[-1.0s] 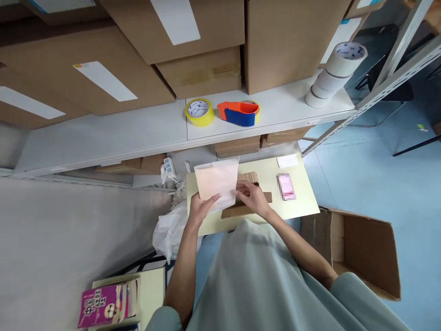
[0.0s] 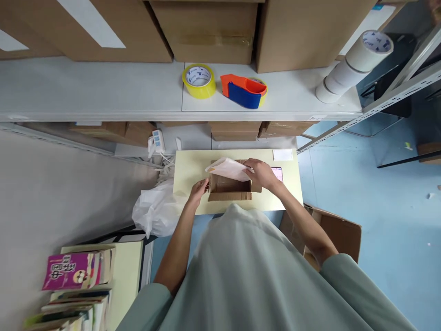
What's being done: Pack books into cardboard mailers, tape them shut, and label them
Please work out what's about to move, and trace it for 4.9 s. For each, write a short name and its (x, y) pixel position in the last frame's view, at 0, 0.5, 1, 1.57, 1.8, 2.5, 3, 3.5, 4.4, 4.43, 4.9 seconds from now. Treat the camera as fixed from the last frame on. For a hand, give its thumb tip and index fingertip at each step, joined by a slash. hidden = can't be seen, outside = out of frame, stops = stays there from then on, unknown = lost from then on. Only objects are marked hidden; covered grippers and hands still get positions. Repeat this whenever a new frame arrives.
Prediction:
pale pink book in white wrapping: (229, 169) (223, 180) (222, 185) (232, 178) (232, 178) (232, 178) (232, 178) hidden hidden hidden hidden
left hand: (210, 176)/(210, 182) (205, 183)/(204, 181) (203, 181)/(204, 177) (208, 182)/(209, 174) (218, 184)/(219, 176) (216, 186)/(212, 175) (218, 175)/(212, 162) (214, 180)/(214, 176) (201, 145)/(205, 140) (199, 141)/(203, 136) (186, 140)/(196, 137)
right hand: (246, 169)/(242, 169) (241, 177)/(236, 177) (233, 183)/(232, 182) (254, 182)/(258, 177) (252, 185)/(257, 179) (250, 188)/(250, 182) (246, 172)/(248, 168) (249, 182)/(249, 179) (243, 128)/(246, 119) (241, 122)/(245, 111) (239, 98)/(246, 89)

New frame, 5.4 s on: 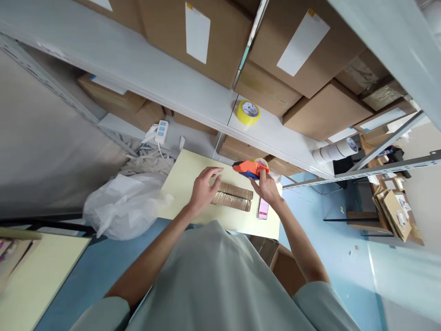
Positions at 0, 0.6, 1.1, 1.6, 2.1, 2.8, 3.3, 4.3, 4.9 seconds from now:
small cardboard mailer box: (232, 197) (232, 197) (232, 197) (232, 197) (225, 195) (226, 196) (232, 196) (236, 197) (242, 199)
orange and blue tape dispenser: (251, 169) (235, 204) (231, 213) (245, 203) (229, 189) (228, 190) (233, 192) (249, 200) (275, 209)
left hand: (220, 176)/(224, 171) (217, 196)/(219, 195) (216, 202)/(216, 206) (204, 190)/(205, 195) (211, 190)/(212, 193) (213, 197)/(213, 185) (221, 197)/(227, 186) (227, 194)/(223, 190) (227, 189)/(225, 191)
right hand: (250, 177)/(254, 172) (238, 214)/(242, 204) (230, 217)/(239, 212) (241, 202)/(252, 204) (225, 188)/(238, 190) (224, 189)/(237, 191) (229, 191)/(241, 193) (246, 199)/(249, 197) (271, 207)/(275, 210)

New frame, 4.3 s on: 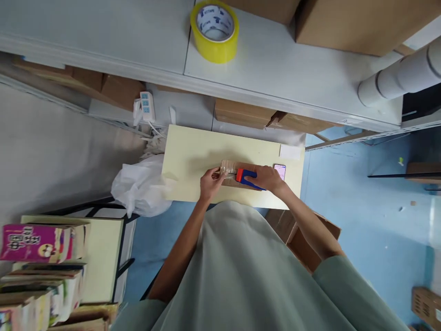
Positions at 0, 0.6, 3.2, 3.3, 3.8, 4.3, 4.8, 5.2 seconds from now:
small cardboard mailer box: (238, 174) (246, 176) (228, 185) (226, 184) (223, 175) (225, 179) stops
orange and blue tape dispenser: (251, 178) (285, 187) hidden hidden (253, 190) (253, 202) (260, 202) (256, 196)
left hand: (225, 172)/(221, 168) (224, 167)/(224, 168) (209, 177)/(208, 184) (208, 176)/(208, 183) (202, 186)/(202, 182) (230, 188)/(232, 177) (240, 184)/(240, 172) (242, 174)/(239, 161)
right hand: (246, 178)/(253, 172) (280, 185)/(287, 187) unknown

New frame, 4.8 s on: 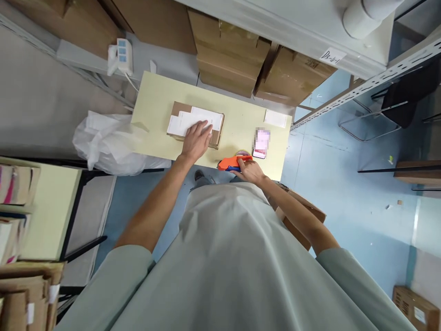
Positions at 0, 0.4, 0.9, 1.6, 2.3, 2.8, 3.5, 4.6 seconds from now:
small cardboard mailer box: (196, 125) (195, 122) (198, 121) (200, 121) (200, 131) (194, 135) (186, 138) (184, 142)
orange and blue tape dispenser: (235, 164) (232, 155) (232, 151) (233, 153) (222, 158) (246, 147) (222, 153) (235, 127)
left hand: (212, 136)/(214, 125) (215, 126)/(214, 113) (217, 124)/(222, 113) (217, 124)/(222, 114) (220, 141)/(230, 131) (220, 140)/(228, 132) (208, 119)/(209, 111) (210, 133)/(216, 124)
right hand: (230, 171)/(237, 160) (227, 165)/(235, 154) (225, 160)/(234, 150) (225, 159)/(235, 153) (219, 163)/(221, 160) (241, 149)/(246, 146) (228, 155)/(222, 151) (236, 130)/(238, 127)

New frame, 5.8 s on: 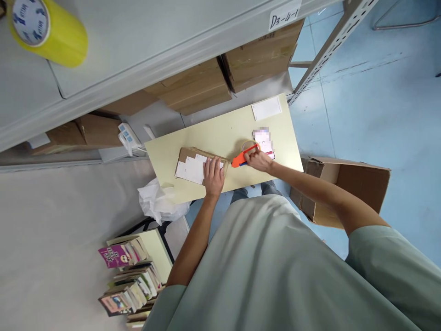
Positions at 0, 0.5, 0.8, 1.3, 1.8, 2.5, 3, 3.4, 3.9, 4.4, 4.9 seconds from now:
small cardboard mailer box: (201, 168) (202, 168) (201, 165) (199, 165) (208, 166) (208, 166) (209, 166) (214, 172) (216, 174) (216, 160) (214, 159)
orange and blue tape dispenser: (246, 155) (236, 149) (236, 149) (236, 139) outside outside stops
left hand: (222, 169)/(220, 159) (223, 168)/(221, 158) (223, 168)/(222, 157) (222, 163)/(219, 150) (125, 80)/outside (167, 171)/(163, 158) (186, 180)/(188, 172) (192, 180)/(193, 174) (195, 178)/(199, 181) (195, 180)/(199, 174) (232, 144)/(228, 133)
right hand: (250, 159)/(246, 156) (241, 154)/(238, 151) (236, 156)/(235, 154) (229, 148)/(239, 138) (154, 29)/(158, 5) (217, 145)/(221, 137) (222, 192)/(220, 180) (226, 175)/(231, 179) (232, 171)/(238, 183) (245, 166)/(239, 161) (274, 129)/(274, 123)

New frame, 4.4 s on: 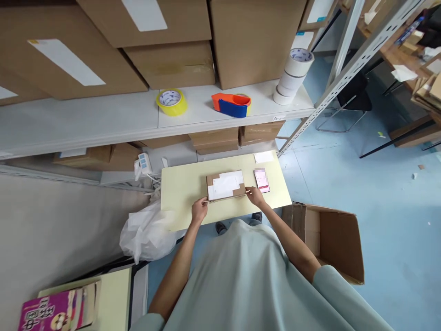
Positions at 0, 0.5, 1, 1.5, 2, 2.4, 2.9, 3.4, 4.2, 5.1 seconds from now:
white shipping label: (264, 157) (264, 157) (262, 155) (263, 154) (263, 153) (250, 153) (246, 156) (240, 157) (283, 182) (302, 167)
left hand: (206, 201)/(209, 197) (242, 173)/(239, 166) (254, 164)/(253, 159) (256, 159)/(254, 157) (256, 156)/(256, 156) (243, 147)/(242, 152) (237, 151)/(236, 155) (232, 152)/(232, 157) (267, 185)/(261, 181) (295, 193)/(293, 198)
right hand: (249, 192)/(244, 188) (270, 168)/(270, 165) (269, 159)/(270, 156) (270, 158)/(270, 156) (270, 152)/(267, 155) (258, 151)/(257, 156) (253, 151)/(256, 157) (254, 152)/(256, 157) (286, 181)/(285, 182) (307, 170)/(308, 172)

